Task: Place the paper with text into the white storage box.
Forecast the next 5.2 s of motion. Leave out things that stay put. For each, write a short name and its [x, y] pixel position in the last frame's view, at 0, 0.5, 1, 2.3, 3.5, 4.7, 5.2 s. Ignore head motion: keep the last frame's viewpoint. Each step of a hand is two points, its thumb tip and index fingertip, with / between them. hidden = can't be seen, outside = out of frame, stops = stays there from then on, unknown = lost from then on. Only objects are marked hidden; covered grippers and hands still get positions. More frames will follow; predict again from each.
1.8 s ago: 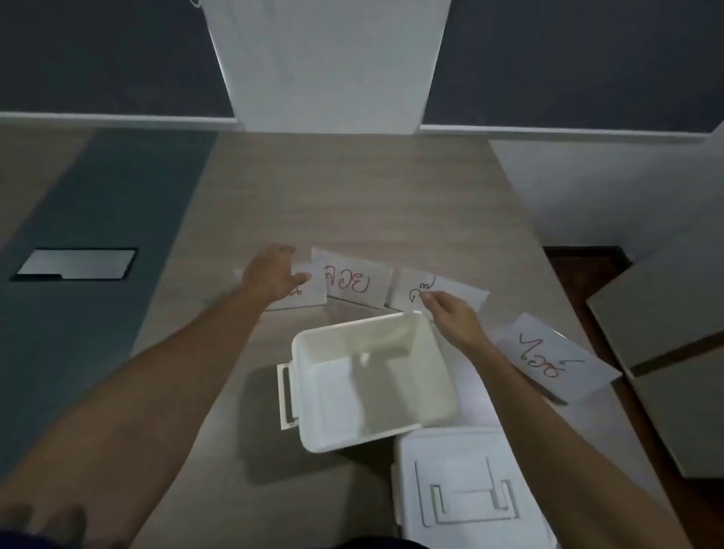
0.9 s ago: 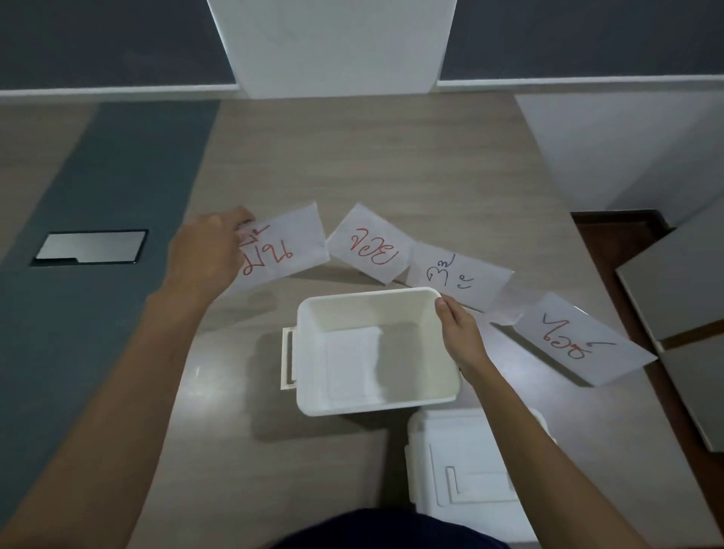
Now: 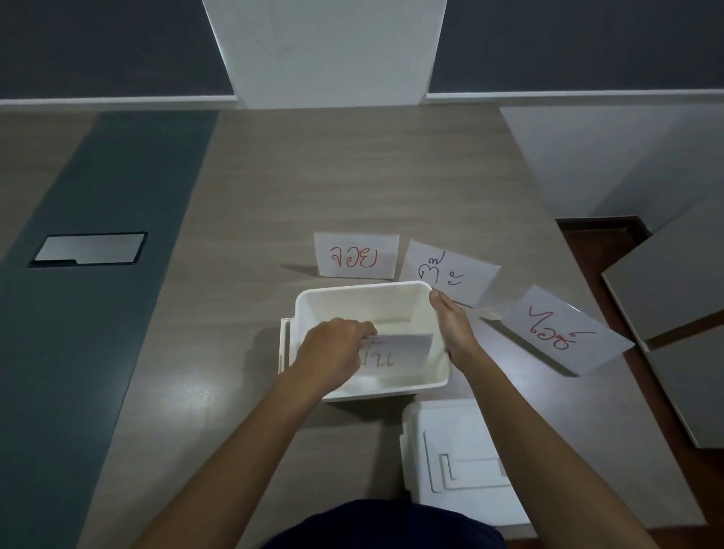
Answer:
white name card with red Thai text จอย: [356, 256] [356, 256] [363, 249] [395, 368] hidden hidden hidden
white name card with dark Thai text: [447, 273] [447, 273] [447, 273] [447, 273] [434, 251] hidden hidden
white storage box: [369, 338] [368, 339] [365, 337] [367, 334] [367, 326] [381, 310] [415, 309]
left hand: [358, 343]/[375, 333] [390, 358]/[374, 381] [357, 241]/[355, 218] [386, 369]/[359, 386] [296, 317]/[296, 293] [312, 297]/[312, 276] [337, 290]/[338, 269]
right hand: [432, 295]/[421, 292] [432, 295]/[422, 292] [431, 292]/[421, 286] [430, 292]/[421, 286] [455, 250]/[453, 243] [395, 305]/[395, 313] [558, 318]/[580, 295]

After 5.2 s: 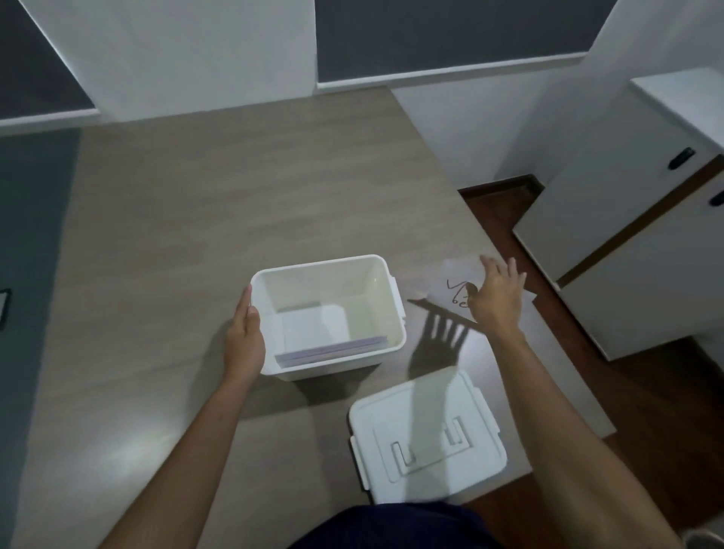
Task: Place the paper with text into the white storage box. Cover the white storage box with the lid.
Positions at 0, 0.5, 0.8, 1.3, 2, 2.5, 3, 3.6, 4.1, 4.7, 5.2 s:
white name card with red Thai text ไอซ์: [473, 294] [430, 239] [334, 293] [328, 351] hidden hidden hidden hidden hidden hidden hidden
white storage box: [328, 315] [338, 317] [334, 318] [337, 319] [350, 336] [350, 336] [350, 336] [350, 336] [335, 334] [319, 331] [288, 283]
white box lid with handle: [427, 437] [427, 437] [427, 437] [427, 437] [427, 437] [422, 441] [401, 393] [337, 313] [335, 307] [318, 312] [292, 272]
left hand: [251, 309]/[248, 287] [260, 309]/[258, 287] [262, 308]/[259, 288] [263, 308]/[263, 286] [250, 384]/[268, 390] [367, 429]/[364, 438] [338, 415]/[308, 390] [280, 313]/[256, 288] [278, 309]/[274, 320] [247, 323]/[236, 317] [222, 281]/[215, 277]
right hand: [470, 287]/[485, 261] [449, 237]/[453, 231] [351, 274]/[348, 269] [323, 327]/[332, 353] [453, 326]/[444, 320] [475, 406]/[485, 400] [466, 364]/[483, 352] [386, 296]/[404, 292] [381, 289]/[391, 309] [365, 288]/[386, 285] [336, 248]/[357, 248]

